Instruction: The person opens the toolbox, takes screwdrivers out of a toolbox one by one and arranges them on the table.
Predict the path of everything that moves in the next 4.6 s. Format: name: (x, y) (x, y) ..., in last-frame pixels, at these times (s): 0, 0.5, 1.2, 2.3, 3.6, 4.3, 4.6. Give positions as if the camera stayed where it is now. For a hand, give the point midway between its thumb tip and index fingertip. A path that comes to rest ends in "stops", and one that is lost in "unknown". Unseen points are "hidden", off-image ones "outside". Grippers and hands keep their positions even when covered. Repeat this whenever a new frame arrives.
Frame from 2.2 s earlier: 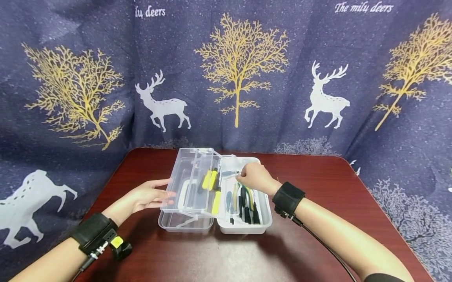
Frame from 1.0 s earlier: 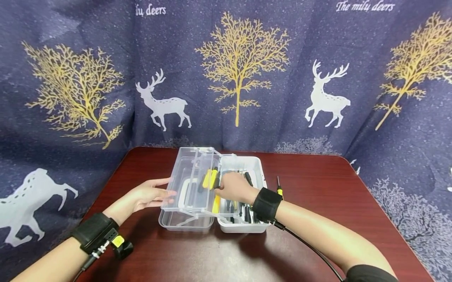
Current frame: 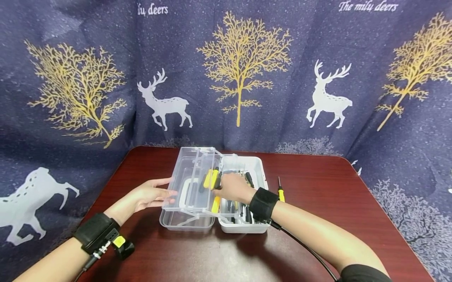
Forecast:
yellow-handled screwdriver: (217, 201) (219, 200) (222, 199) (224, 182) (255, 180) (273, 180) (281, 182)
right hand: (218, 194) (219, 193) (222, 192) (225, 177) (256, 175) (274, 178) (282, 181)

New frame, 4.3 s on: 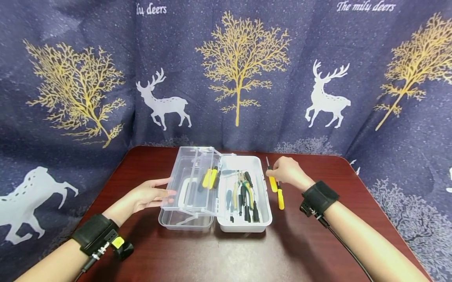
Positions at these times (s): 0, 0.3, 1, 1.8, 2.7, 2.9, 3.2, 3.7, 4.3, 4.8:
yellow-handled screwdriver: (272, 179) (280, 182) (293, 186) (295, 194) (292, 198) (292, 199) (291, 198) (290, 198) (283, 192) (283, 192)
right hand: (272, 178) (281, 180) (294, 185) (295, 194) (292, 195) (292, 196) (291, 196) (291, 198) (291, 167) (279, 162)

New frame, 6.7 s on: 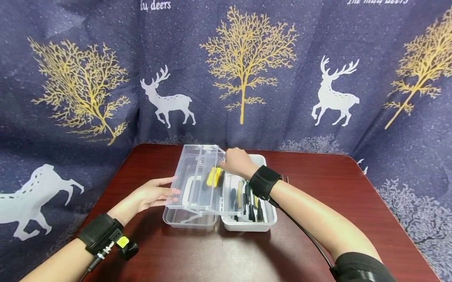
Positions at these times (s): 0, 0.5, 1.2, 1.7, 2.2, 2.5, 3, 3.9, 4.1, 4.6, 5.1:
small black-handled screwdriver: (221, 177) (221, 177) (221, 177) (221, 177) (221, 176) (221, 177) (222, 175) (224, 163) (225, 164) (239, 165) (255, 168)
right hand: (226, 165) (224, 172) (224, 175) (223, 175) (222, 175) (221, 175) (221, 175) (224, 162) (225, 163) (240, 164) (256, 167)

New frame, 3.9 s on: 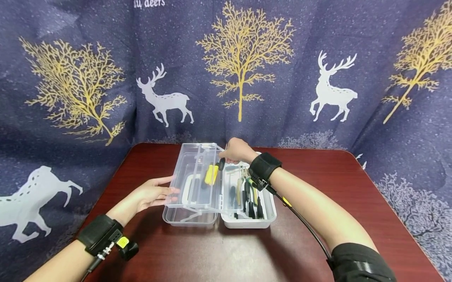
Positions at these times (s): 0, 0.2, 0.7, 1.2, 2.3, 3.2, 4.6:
small black-handled screwdriver: (222, 161) (223, 162) (237, 163) (254, 166) (300, 176) (300, 188) (297, 194)
right hand: (222, 160) (223, 160) (238, 162) (255, 165) (302, 175) (303, 189) (298, 194)

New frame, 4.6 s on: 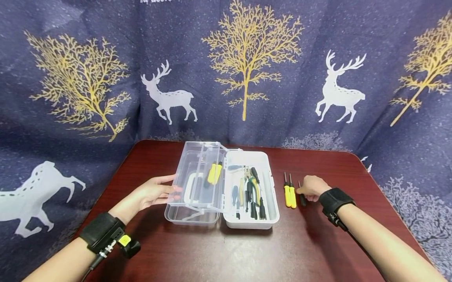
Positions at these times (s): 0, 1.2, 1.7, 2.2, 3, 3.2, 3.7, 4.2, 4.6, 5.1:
right hand: (302, 195) (280, 164) (258, 157) (237, 159) (222, 165) (221, 167) (222, 169) (221, 170) stops

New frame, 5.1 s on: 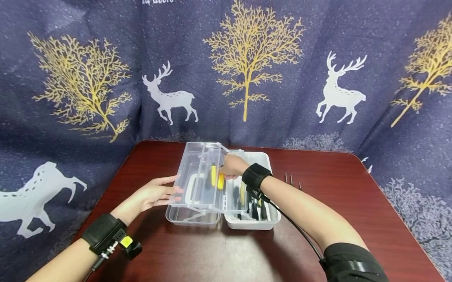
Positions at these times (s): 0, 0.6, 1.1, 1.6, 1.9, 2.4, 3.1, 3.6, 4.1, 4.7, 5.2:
yellow-handled screwdriver: (221, 176) (223, 182) (227, 187) (228, 187) (227, 187) (227, 184) (235, 182) (243, 181) (252, 181) (262, 181) (269, 183)
right hand: (222, 174) (223, 180) (227, 184) (226, 185) (227, 185) (227, 182) (237, 178) (243, 180) (252, 180) (263, 180) (270, 181)

